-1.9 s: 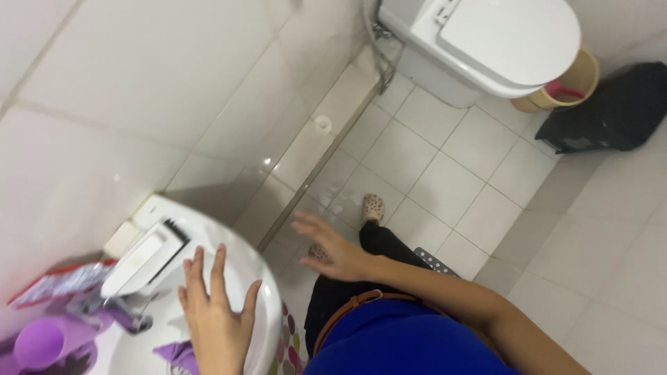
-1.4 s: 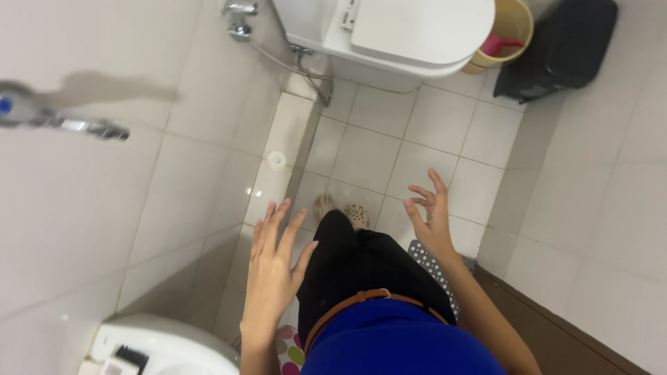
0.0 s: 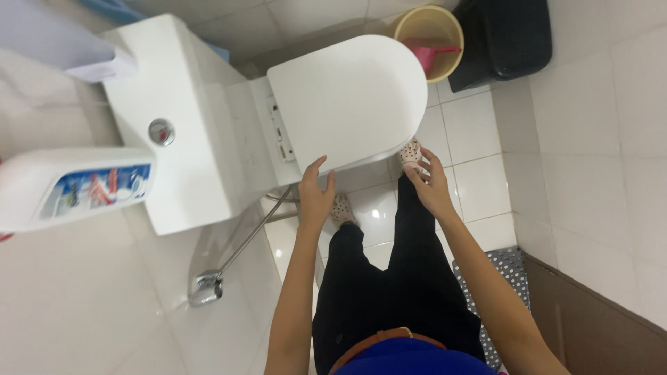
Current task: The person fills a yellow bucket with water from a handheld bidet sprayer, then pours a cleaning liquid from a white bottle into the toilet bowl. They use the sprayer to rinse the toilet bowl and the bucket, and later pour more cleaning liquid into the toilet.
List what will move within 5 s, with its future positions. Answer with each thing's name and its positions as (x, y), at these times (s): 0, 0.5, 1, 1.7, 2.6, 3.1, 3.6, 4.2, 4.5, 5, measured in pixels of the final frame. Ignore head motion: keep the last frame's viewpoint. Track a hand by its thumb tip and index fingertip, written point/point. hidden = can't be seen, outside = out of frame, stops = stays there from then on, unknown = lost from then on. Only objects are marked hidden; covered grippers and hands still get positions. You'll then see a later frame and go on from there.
white toilet lid: (347, 101) (347, 101) (340, 105) (350, 85) (224, 130) (275, 121) stops
yellow bucket: (430, 43) (430, 43) (430, 43) (430, 43) (430, 43) (430, 43) (430, 43) (427, 44) (437, 43) (461, 76)
red plastic dipper: (425, 57) (425, 57) (425, 57) (425, 57) (425, 57) (425, 57) (425, 57) (425, 57) (426, 59) (448, 90)
left hand: (332, 171)/(325, 157) (409, 116)/(392, 89) (420, 127)/(396, 102) (418, 126)/(393, 104) (261, 171)/(230, 175) (430, 70)/(419, 50) (431, 57)/(417, 37) (425, 63)/(411, 48) (427, 67)/(411, 53) (411, 106)/(393, 95)
right hand: (408, 170)/(422, 149) (423, 99)/(426, 97) (406, 88)/(423, 83) (424, 76)/(421, 78) (423, 89)/(417, 83) (449, 61)/(445, 50) (461, 51)/(461, 41) (443, 65)/(440, 69) (453, 65)/(450, 65) (478, 100)/(473, 100)

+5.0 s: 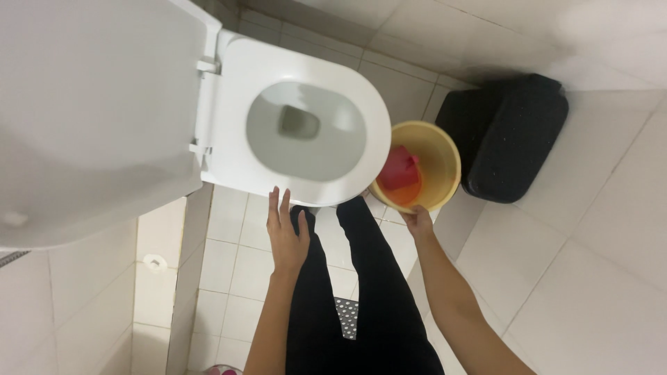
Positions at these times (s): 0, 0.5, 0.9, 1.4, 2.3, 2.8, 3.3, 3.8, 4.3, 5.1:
yellow bucket: (416, 167) (386, 242) (248, 255) (90, 266) (106, 262) (121, 264) (145, 258) (183, 263) (194, 269) (205, 272)
red plastic dipper: (398, 170) (371, 230) (242, 237) (102, 245) (119, 245) (130, 250) (152, 243) (192, 244) (207, 250) (213, 258)
chrome bidet sprayer: outside outside outside outside outside outside outside (106, 283) (138, 261) (145, 272)
left hand: (302, 213)/(287, 190) (145, 290)/(122, 277) outside outside outside outside outside (123, 276)/(113, 273) (149, 257)/(143, 254) (157, 267)/(150, 264)
right hand: (412, 204)/(410, 199) (388, 282)/(394, 270) (289, 296)/(292, 289) (167, 291)/(170, 277) (177, 294)/(179, 282) (187, 300)/(192, 285) (206, 298)/(210, 285) (233, 308)/(238, 294) (241, 310)/(246, 298) (245, 313)/(250, 302)

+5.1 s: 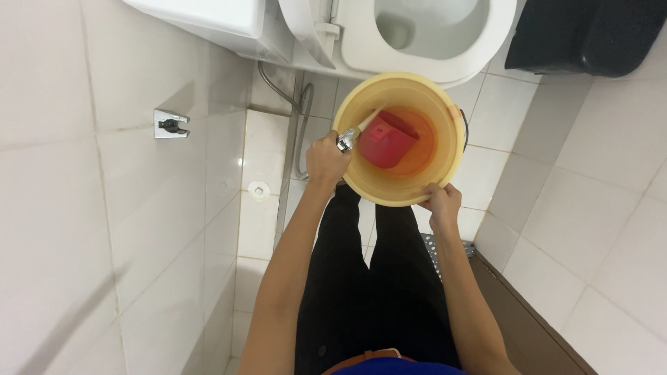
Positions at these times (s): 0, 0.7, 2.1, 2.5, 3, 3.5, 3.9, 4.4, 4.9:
yellow bucket: (398, 139) (394, 148) (395, 151) (395, 150) (394, 151) (392, 151) (389, 152) (385, 153) (384, 155)
red plastic dipper: (387, 140) (385, 150) stops
chrome bidet sprayer: (347, 140) (353, 143) (348, 149) (347, 149) (347, 150) (346, 151) (344, 153) (345, 154) (370, 156)
left hand: (348, 143)/(338, 143) (352, 151)/(344, 146) (346, 156)/(338, 151) (345, 156)/(338, 151) (345, 157)/(338, 151) (343, 158)/(337, 152) (342, 159)/(335, 156) (344, 157)/(336, 157) (365, 161)/(359, 158)
right hand: (429, 186)/(426, 180) (424, 193)/(423, 186) (426, 194)/(423, 188) (426, 194)/(423, 187) (424, 193)/(422, 188) (422, 193)/(419, 188) (420, 193)/(417, 189) stops

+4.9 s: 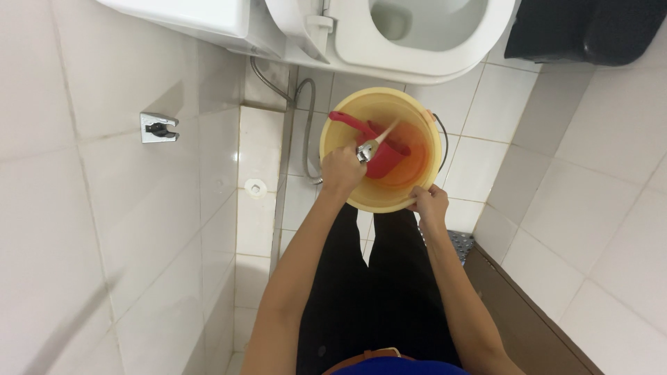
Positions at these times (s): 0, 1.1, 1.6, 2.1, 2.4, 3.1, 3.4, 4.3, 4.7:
chrome bidet sprayer: (366, 152) (372, 164) (373, 165) (376, 164) (380, 160) (376, 161) (373, 161) (375, 161) (304, 166)
left hand: (361, 157)/(354, 154) (364, 169)/(362, 168) (364, 170)/(361, 170) (367, 170)/(364, 169) (373, 165)/(369, 163) (368, 167)/(364, 164) (366, 167)/(362, 165) (375, 176)/(362, 157) (308, 177)/(293, 163)

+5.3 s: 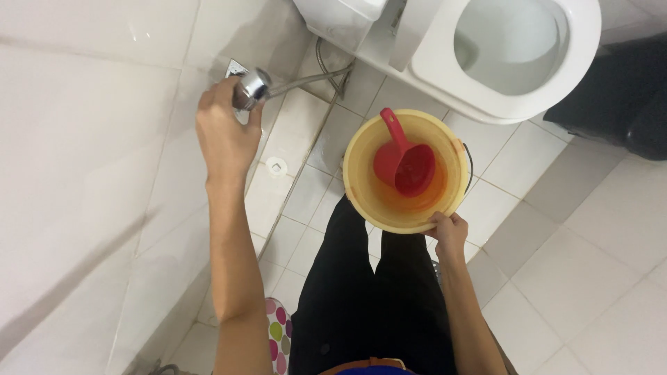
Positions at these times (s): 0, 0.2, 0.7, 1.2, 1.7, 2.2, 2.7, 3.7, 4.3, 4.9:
yellow bucket: (405, 171) (405, 171) (404, 167) (404, 166) (401, 167) (402, 164) (401, 172) (395, 135) stops
red plastic dipper: (405, 166) (405, 165) (405, 163) (403, 164) (399, 167) (401, 164) (403, 172) (396, 118) stops
chrome bidet sprayer: (251, 89) (238, 87) (226, 78) (232, 77) (240, 76) (237, 67) stops
left hand: (255, 103)/(243, 83) (257, 96)/(232, 92) (247, 77)/(221, 86) (251, 74)/(225, 78) (259, 78)/(223, 71) (280, 128)/(247, 122) (349, 167)/(340, 154) (363, 149)/(354, 146) (365, 152)/(354, 147) (368, 148)/(356, 132)
right hand: (434, 215)/(431, 210) (434, 215)/(432, 209) (435, 213)/(432, 207) (434, 210)/(432, 207) (430, 211)/(428, 207) (431, 209)/(429, 204) (432, 220)/(428, 213) (435, 149)/(433, 147) (427, 145)/(424, 141) (398, 122)/(405, 113)

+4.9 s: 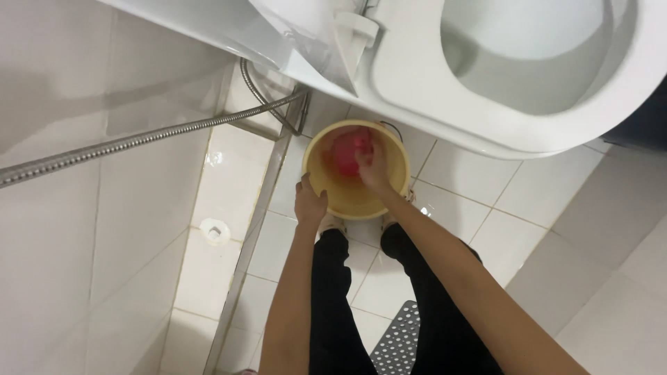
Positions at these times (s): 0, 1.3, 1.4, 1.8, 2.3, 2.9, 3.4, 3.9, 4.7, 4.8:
red plastic dipper: (351, 151) (365, 156) (368, 166) (340, 183) outside hidden hidden hidden hidden hidden
white cleaner bottle with red cap: hidden hidden hidden hidden hidden hidden hidden (4, 261) outside outside
left hand: (324, 192)/(306, 172) (321, 236)/(318, 223) (323, 235)/(318, 221) (282, 249)/(226, 183) unknown
right hand: (361, 155)/(370, 142) (388, 209)/(383, 198) (394, 222)/(390, 214) outside/(407, 317) unknown

